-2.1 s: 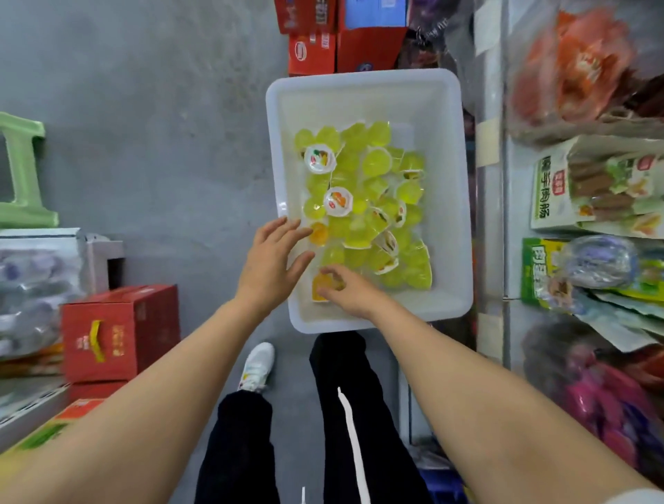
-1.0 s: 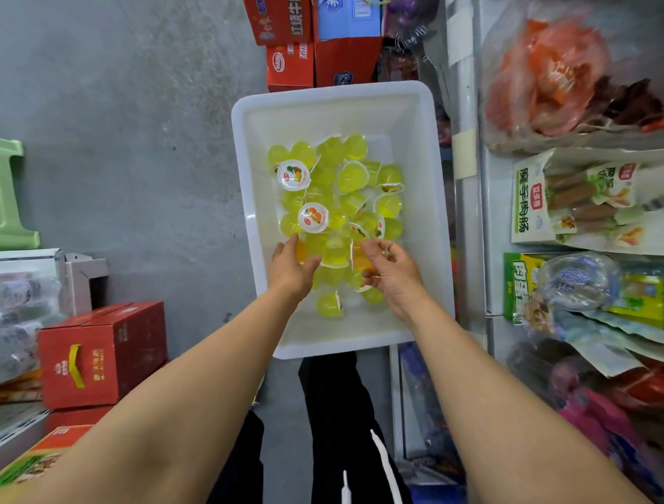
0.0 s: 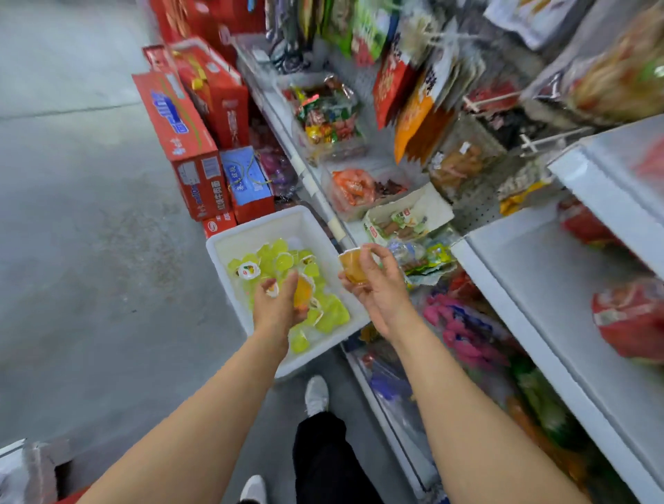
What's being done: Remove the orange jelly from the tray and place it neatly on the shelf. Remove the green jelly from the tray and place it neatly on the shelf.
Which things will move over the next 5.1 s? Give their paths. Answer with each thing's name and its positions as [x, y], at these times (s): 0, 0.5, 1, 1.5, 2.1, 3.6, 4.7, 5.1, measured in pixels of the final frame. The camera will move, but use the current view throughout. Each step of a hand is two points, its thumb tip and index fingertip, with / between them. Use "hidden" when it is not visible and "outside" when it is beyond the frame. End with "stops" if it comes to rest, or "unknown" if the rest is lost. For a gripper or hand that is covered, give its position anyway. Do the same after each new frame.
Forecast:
orange jelly cup: [354, 265] outside hidden outside hidden outside hidden hidden
orange jelly cup: [301, 291] [616, 313] hidden hidden hidden outside hidden hidden
left hand: [294, 271]/[280, 280] outside/[619, 269] unknown
right hand: [359, 253]/[360, 249] outside unknown

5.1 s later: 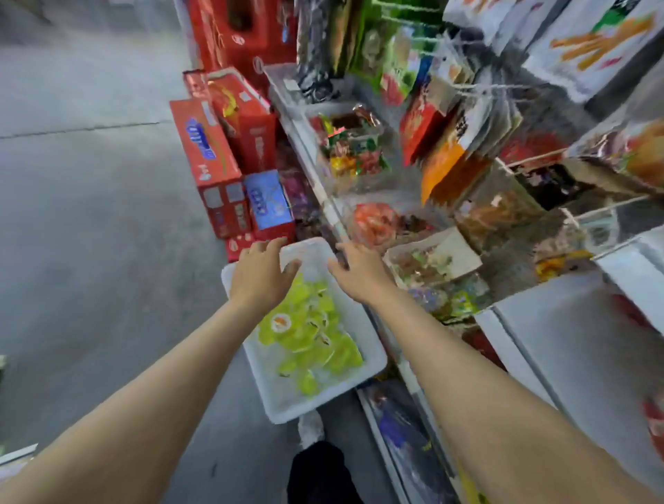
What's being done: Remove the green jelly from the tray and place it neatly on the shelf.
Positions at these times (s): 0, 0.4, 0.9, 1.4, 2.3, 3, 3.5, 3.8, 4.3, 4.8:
orange jelly cup: [280, 323] [280, 323] [280, 323] [284, 330] [249, 307] [243, 314] [301, 327] outside hidden hidden
green jelly cup: hidden [261, 301] [261, 301] [261, 301] [261, 300] [266, 291] [354, 296] [641, 397] hidden hidden
left hand: [296, 262]/[280, 242] [278, 316]/[265, 306] [290, 328]/[275, 315] [287, 329]/[278, 323] [254, 302]/[250, 298] [241, 307]/[243, 307] [301, 308]/[310, 313] [575, 426]/[538, 387] unknown
right hand: [328, 261]/[338, 250] [300, 310]/[307, 304] [301, 330]/[308, 320] [299, 322]/[311, 313] [258, 302]/[262, 289] [264, 289]/[269, 283] [357, 288]/[358, 282] outside unknown

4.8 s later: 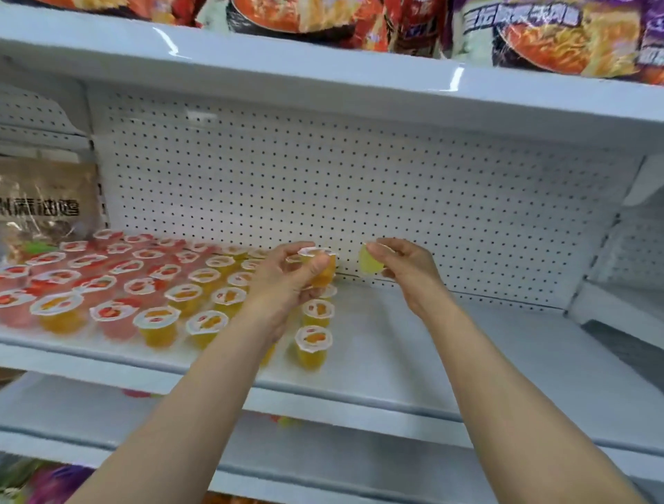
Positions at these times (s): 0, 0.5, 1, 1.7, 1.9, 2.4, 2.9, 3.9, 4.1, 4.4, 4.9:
orange jelly cup: [319, 267] [341, 249] [344, 241] [407, 242] [414, 242] [407, 268] [401, 271] [351, 281] hidden hidden hidden
green jelly cup: [371, 260] [368, 277] [362, 277] stops
left hand: [328, 257]/[315, 246] [340, 253]/[324, 241] [344, 250]/[327, 244] [400, 236]/[387, 248] [403, 235]/[387, 242] [375, 287]/[370, 267] [375, 288]/[369, 267] [72, 226]/[61, 215] outside outside outside
right hand: [368, 245]/[374, 244] [358, 270]/[377, 277] [354, 271]/[365, 269] [402, 237]/[391, 241] [407, 241]/[403, 240] [393, 270]/[402, 264] [387, 274]/[397, 271] [106, 214]/[138, 195] outside outside outside

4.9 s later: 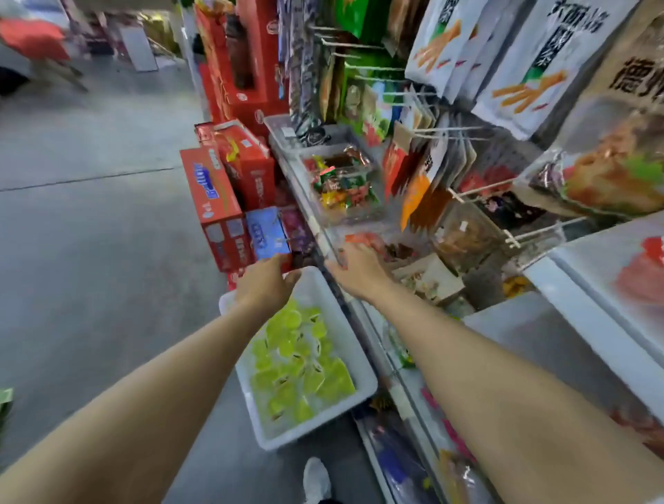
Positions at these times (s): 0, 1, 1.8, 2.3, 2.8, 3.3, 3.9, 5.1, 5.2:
green jelly cup: hidden [317, 361] [317, 362] [338, 370] hidden hidden hidden hidden hidden
green jelly cup: hidden [284, 382] [280, 382] [280, 394] outside hidden hidden hidden hidden
left hand: [297, 270]/[285, 259] [296, 379]/[275, 381] [295, 383]/[282, 379] [299, 387]/[289, 382] outside unknown
right hand: [330, 260]/[343, 257] [310, 369]/[315, 355] [311, 368]/[316, 353] [332, 362]/[345, 347] unknown

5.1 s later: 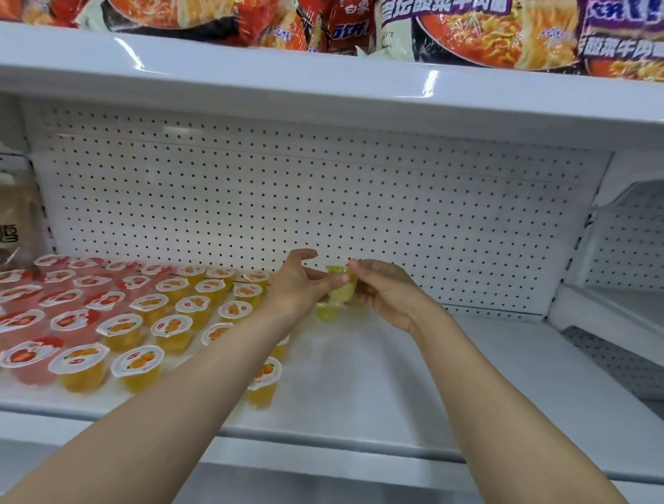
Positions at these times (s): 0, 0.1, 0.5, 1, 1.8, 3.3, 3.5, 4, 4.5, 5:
green jelly cup: [340, 284] [346, 286] [363, 306] [362, 307] hidden hidden hidden hidden hidden hidden
left hand: [351, 275]/[317, 254] [350, 283]/[330, 264] [334, 330]/[330, 301] [336, 331]/[331, 302] [46, 252]/[30, 232] outside outside outside outside outside
right hand: [348, 265]/[346, 274] [351, 267]/[355, 276] [357, 299]/[369, 298] [354, 303]/[369, 298] [95, 235]/[127, 212] outside outside outside outside outside

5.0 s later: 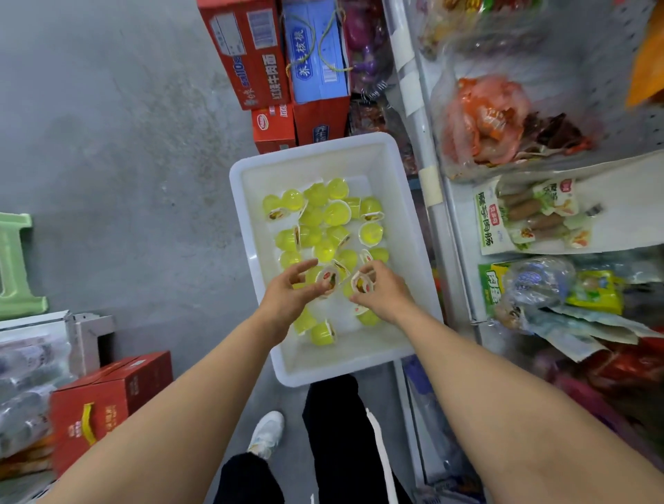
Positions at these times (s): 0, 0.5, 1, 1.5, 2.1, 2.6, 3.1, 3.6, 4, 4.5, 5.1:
green jelly cup: [358, 285] [443, 380] hidden hidden hidden hidden hidden hidden hidden hidden hidden
green jelly cup: [321, 279] [335, 418] hidden hidden hidden hidden hidden hidden hidden hidden hidden
left hand: [333, 284]/[321, 260] [372, 467]/[348, 335] unknown
right hand: [350, 297]/[362, 273] [424, 383]/[457, 334] unknown

